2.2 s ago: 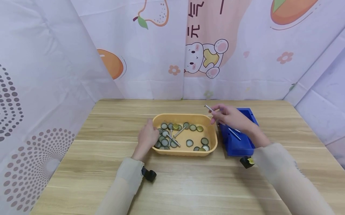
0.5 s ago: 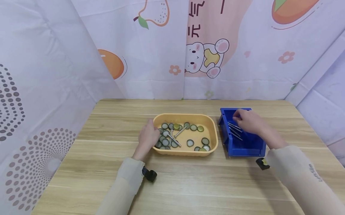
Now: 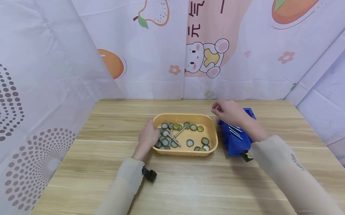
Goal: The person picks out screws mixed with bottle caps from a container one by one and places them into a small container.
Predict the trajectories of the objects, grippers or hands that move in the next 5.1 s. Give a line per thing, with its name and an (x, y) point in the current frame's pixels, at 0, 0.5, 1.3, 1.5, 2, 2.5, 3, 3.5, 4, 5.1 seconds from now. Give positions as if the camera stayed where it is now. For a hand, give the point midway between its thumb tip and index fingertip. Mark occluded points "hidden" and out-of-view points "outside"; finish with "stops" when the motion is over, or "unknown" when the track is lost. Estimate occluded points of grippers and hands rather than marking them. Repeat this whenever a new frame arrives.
long silver screw: (180, 131) (180, 131) (181, 134) (182, 136) (184, 135) (184, 133) (184, 133) (185, 128) (187, 125) (221, 104)
right hand: (216, 111) (190, 120) (186, 138) (188, 140) (193, 137) (193, 134) (191, 137) (191, 133) (194, 130) (227, 109)

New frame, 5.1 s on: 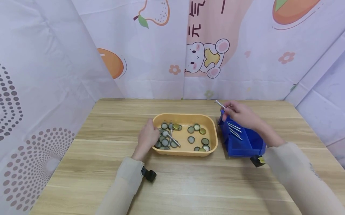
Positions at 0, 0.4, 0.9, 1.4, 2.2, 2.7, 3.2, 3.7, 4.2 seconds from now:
long silver screw: (221, 105) (231, 107) (233, 118) hidden hidden hidden hidden hidden hidden
long silver screw: (174, 140) (174, 140) (174, 140) (174, 140) (174, 140) (173, 139) (174, 136) (176, 132) (181, 128)
right hand: (227, 110) (238, 112) (243, 120) (235, 112) (186, 126) (175, 142) (178, 140) (180, 136) (185, 132)

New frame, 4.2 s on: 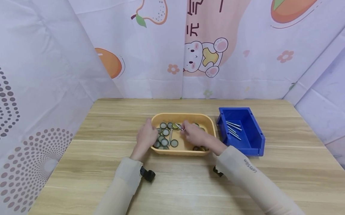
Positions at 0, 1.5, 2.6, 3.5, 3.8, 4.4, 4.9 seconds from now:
long silver screw: (180, 127) (204, 108) hidden hidden hidden hidden hidden
long silver screw: (170, 138) (170, 138) (170, 138) (170, 138) (170, 138) (171, 137) (178, 136)
right hand: (184, 132) (212, 112) (241, 120) (205, 114) (187, 128) (173, 144) (184, 142)

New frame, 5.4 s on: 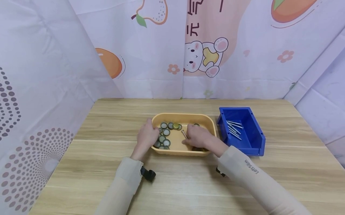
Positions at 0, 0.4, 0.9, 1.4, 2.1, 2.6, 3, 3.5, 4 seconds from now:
long silver screw: (184, 135) (184, 135) (184, 133) (186, 134) (189, 122) (200, 111) (212, 105) (227, 104) (234, 111)
right hand: (190, 140) (193, 137) (190, 136) (192, 136) (194, 127) (206, 116) (218, 110) (233, 109) (241, 115)

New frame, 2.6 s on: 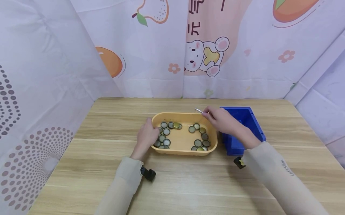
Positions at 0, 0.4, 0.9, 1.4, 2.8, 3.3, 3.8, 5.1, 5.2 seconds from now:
long silver screw: (200, 111) (212, 105) (228, 104) (235, 111) hidden hidden hidden hidden hidden
right hand: (207, 116) (219, 110) (234, 109) (242, 115) (202, 129) (186, 148) (189, 150) (185, 143) (185, 141)

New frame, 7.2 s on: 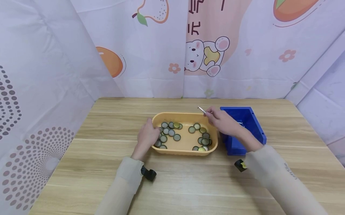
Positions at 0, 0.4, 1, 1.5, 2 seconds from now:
long silver screw: (203, 110) (215, 104) (232, 106) hidden hidden
right hand: (209, 115) (222, 110) (238, 110) (245, 116) (236, 115)

